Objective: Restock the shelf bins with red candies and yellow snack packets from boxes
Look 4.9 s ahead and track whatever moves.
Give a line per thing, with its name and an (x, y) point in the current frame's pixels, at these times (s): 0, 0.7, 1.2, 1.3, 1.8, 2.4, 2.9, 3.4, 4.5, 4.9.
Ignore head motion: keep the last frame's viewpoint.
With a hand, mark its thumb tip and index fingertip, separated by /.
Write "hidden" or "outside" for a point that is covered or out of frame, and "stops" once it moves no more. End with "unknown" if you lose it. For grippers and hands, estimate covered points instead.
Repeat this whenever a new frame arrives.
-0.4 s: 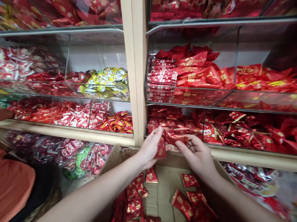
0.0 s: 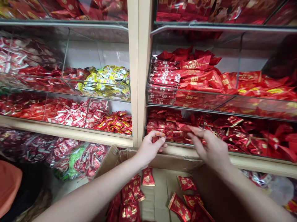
red candy packet with gold print: (157, 141) (156, 141) (155, 141) (155, 141) (155, 141) (155, 141) (154, 141) (161, 154) (161, 158) (170, 138)
left hand: (167, 138)/(164, 137) (164, 142)/(165, 140) (163, 142)/(164, 141) (163, 142)/(164, 140) (164, 142)/(165, 141) (164, 143)/(164, 141) (164, 140)/(164, 140) (159, 134)/(169, 134) (167, 146)/(168, 146) (153, 136)/(164, 146)
right hand: (190, 136)/(190, 133) (187, 116)/(185, 117) unknown

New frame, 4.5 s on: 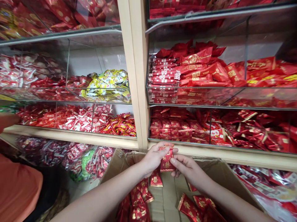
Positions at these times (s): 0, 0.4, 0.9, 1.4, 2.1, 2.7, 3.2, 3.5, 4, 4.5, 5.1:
red candy packet with gold print: (167, 159) (174, 139) (163, 117) hidden hidden hidden hidden hidden hidden hidden hidden
red candy packet with gold print: (189, 208) (189, 208) (189, 208) (189, 208) (184, 184) (179, 163) (179, 167) (179, 167) (174, 121) (167, 124) hidden
left hand: (172, 147)/(173, 146) (157, 137)/(169, 147) (165, 142)/(170, 152) (170, 148)/(172, 156) (159, 198)/(162, 187) (186, 174)/(183, 176) (183, 169)/(177, 168) (181, 165)/(175, 163) (175, 151)/(179, 166) (180, 172)/(179, 177) (154, 195)/(161, 182)
right hand: (171, 160)/(169, 166) (178, 140)/(178, 146) (159, 119)/(161, 120) (161, 120)/(165, 122) unknown

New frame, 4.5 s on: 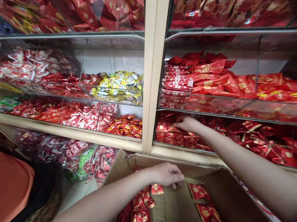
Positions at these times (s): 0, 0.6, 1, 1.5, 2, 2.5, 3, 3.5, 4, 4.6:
red candy packet with gold print: (199, 192) (195, 189) (187, 187) (184, 173) (185, 171) (184, 171) (190, 123) (187, 125) (183, 127) hidden
red candy packet with gold print: (157, 189) (157, 189) (157, 189) (157, 189) (157, 189) (157, 189) (157, 189) (157, 189) (157, 189) (165, 195)
left hand: (185, 177)/(183, 182) (155, 200)/(162, 186) (176, 196)/(176, 181) (188, 169)/(181, 170) (188, 166)/(182, 166) (186, 162)/(180, 163) (181, 150)/(179, 152) (188, 169)/(186, 168) (188, 179)/(189, 179) (163, 199)/(166, 182)
right hand: (174, 125)/(176, 126) (204, 204)/(192, 187) (195, 200)/(193, 190) (185, 188)/(186, 178) (187, 173)/(188, 172) (189, 171)/(190, 159) (198, 119)/(198, 119) (193, 118)/(187, 116) (182, 121)/(181, 123) (176, 191)/(174, 186)

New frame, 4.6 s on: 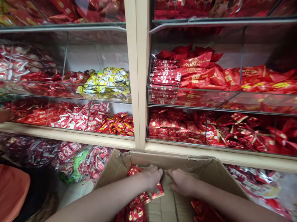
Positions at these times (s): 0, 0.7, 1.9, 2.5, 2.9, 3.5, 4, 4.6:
red candy packet with gold print: (158, 191) (172, 170) hidden hidden hidden hidden hidden hidden
red candy packet with gold print: (199, 206) (199, 206) (199, 206) (199, 206) (191, 204) (174, 177) (178, 163) (174, 167)
left hand: (157, 195)/(160, 177) (172, 155)/(170, 151) (172, 165)/(173, 163) (163, 189)/(165, 178) (162, 194)/(163, 178) (174, 192)/(174, 182) (179, 161)/(178, 166) (178, 166)/(174, 165)
right hand: (169, 186)/(168, 181) (172, 168)/(173, 170) (188, 124)/(186, 120) (179, 158)/(182, 159) (197, 214)/(182, 191) (178, 182)/(178, 177) (180, 164)/(183, 167) (180, 170)/(181, 170)

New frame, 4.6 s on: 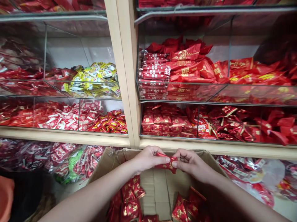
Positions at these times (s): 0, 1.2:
red candy packet with gold print: (166, 162) (165, 155)
left hand: (170, 161)/(167, 160) (164, 144)/(169, 152)

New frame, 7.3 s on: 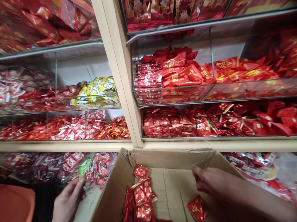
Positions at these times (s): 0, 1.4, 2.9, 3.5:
red candy packet with gold print: hidden (169, 146) (166, 146) (163, 150)
left hand: (85, 177)/(86, 181) (171, 145)/(172, 135) (169, 146)/(168, 138) (163, 141)/(163, 137)
right hand: (201, 182)/(199, 183) (173, 145)/(170, 136) (174, 149)/(174, 140) (175, 153)/(166, 147)

